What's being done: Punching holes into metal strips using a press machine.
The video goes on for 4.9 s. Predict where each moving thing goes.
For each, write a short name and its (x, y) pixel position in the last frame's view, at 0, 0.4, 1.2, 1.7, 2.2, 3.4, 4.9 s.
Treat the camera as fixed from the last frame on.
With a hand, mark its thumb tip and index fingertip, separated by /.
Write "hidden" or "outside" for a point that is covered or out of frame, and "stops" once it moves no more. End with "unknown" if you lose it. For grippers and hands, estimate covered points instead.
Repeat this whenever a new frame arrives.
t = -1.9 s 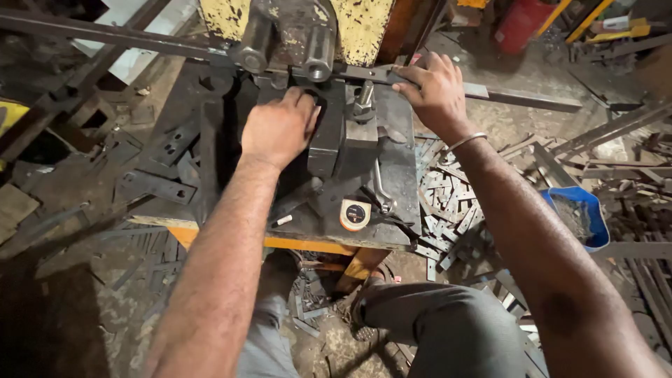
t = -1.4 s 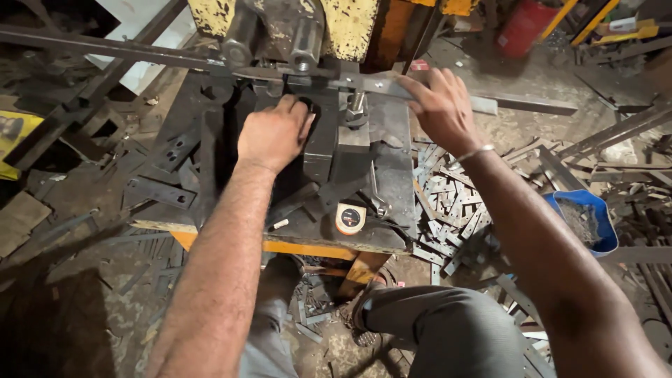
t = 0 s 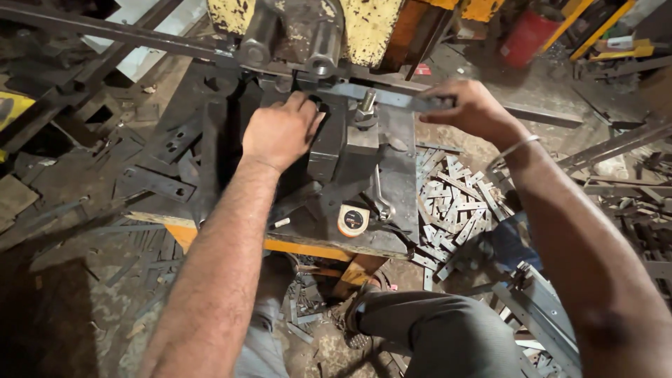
flat grey metal strip with holes: (386, 97) (372, 83) (401, 87) (395, 85) (398, 87) (394, 84) (543, 243)
left hand: (322, 118)/(306, 113) (319, 115)/(303, 113) (317, 113)/(300, 108) (317, 115)/(299, 109) (317, 115)/(299, 106) (320, 112)/(300, 116) (301, 186)/(294, 190)
right hand: (422, 120)/(422, 97) (401, 105)/(402, 81) (406, 99)/(411, 73) (405, 96)/(400, 81) (404, 97)/(401, 84) (404, 96)/(404, 82) (549, 327)/(578, 306)

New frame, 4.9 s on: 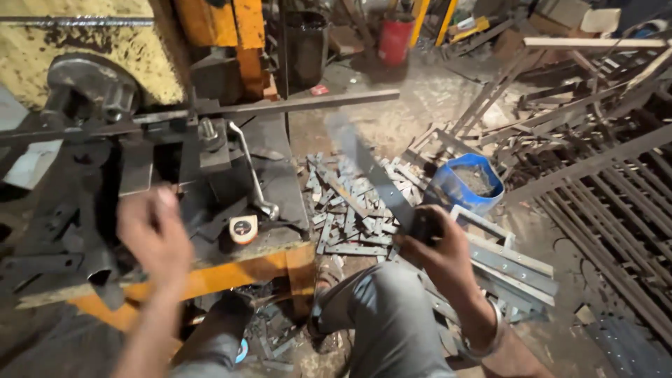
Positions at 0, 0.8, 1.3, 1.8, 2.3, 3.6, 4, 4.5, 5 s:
flat grey metal strip with holes: (378, 178) (283, 268) (286, 262) (323, 168) (288, 112) (248, 102) stops
left hand: (171, 196)/(171, 202) (214, 302)/(238, 292) (207, 287)/(234, 278) (193, 190)/(188, 181) (187, 148)/(178, 146) (194, 146)/(170, 149) (193, 144)/(170, 149) (191, 144)/(169, 150) (184, 138)/(168, 148)
right hand: (403, 237)/(415, 214) (313, 306)/(311, 305) (322, 265)/(316, 233) (346, 189)/(347, 165) (297, 123)/(300, 111) (252, 112)/(252, 98) stops

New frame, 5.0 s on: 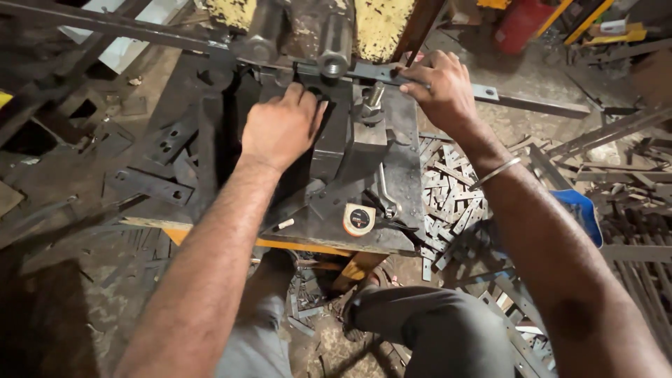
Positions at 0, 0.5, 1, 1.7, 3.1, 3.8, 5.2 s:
flat grey metal strip with holes: (397, 76) (400, 78) (427, 85) (418, 111) (396, 81) stops
right hand: (402, 89)/(405, 73) (403, 90)/(407, 71) (438, 91)/(417, 68) (445, 151)/(446, 132) (401, 93)/(406, 66) (400, 93)/(400, 74) (394, 98)/(398, 71)

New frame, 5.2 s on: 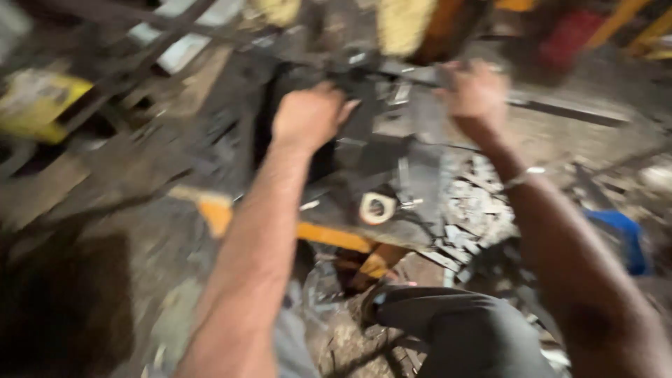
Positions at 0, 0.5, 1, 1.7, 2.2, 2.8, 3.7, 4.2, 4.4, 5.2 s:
flat grey metal strip with holes: (425, 76) hidden hidden (570, 293) (620, 326) (620, 326) (620, 326) (620, 326) (620, 326) hidden
flat grey metal strip with holes: hidden hidden hidden (578, 281) (578, 281) (577, 297) (608, 276) (582, 198) (549, 164) (446, 82)

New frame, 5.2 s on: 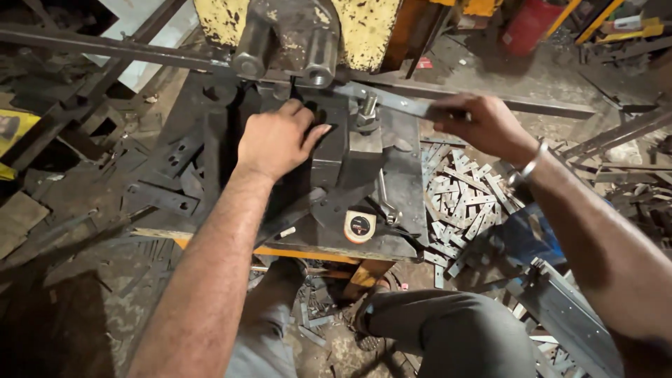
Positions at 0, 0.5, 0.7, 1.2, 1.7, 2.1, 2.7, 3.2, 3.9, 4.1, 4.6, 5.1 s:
flat grey metal strip with holes: (397, 102) (402, 87) (399, 86) (397, 84) (399, 86) (395, 84) (395, 86) (395, 86) (403, 87) (396, 99) (418, 112) (405, 110)
right hand: (436, 127)/(431, 109) (409, 102)/(415, 80) (410, 100)/(414, 79) (405, 96)/(405, 78) (401, 99)/(402, 81) (399, 97)/(399, 79) (397, 100)/(398, 81) (401, 98)/(400, 82) (406, 99)/(399, 76) (434, 112)/(421, 101) (457, 156)/(457, 133) (442, 141)/(438, 118)

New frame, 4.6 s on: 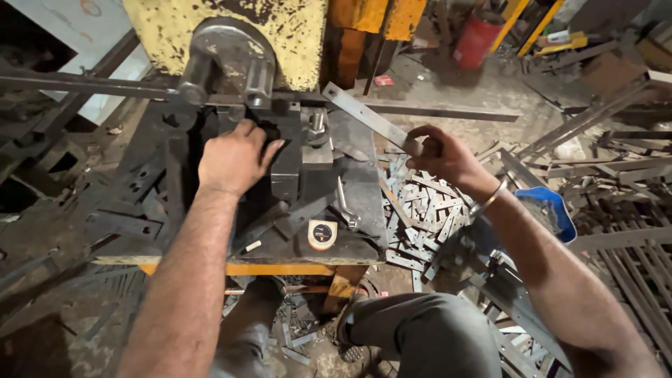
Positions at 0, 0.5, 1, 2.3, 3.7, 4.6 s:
flat grey metal strip with holes: (378, 124) (362, 124) (351, 105) (348, 103) (356, 101) (479, 289)
left hand: (282, 143)/(259, 144) (285, 144)/(261, 144) (285, 142)/(263, 139) (289, 144)/(258, 136) (288, 145)/(264, 140) (270, 234)/(271, 235)
right hand: (411, 160)/(409, 140) (397, 148)/(392, 127) (361, 120)/(358, 100) (361, 114)/(359, 102) (372, 116)/(373, 91) (528, 344)/(558, 324)

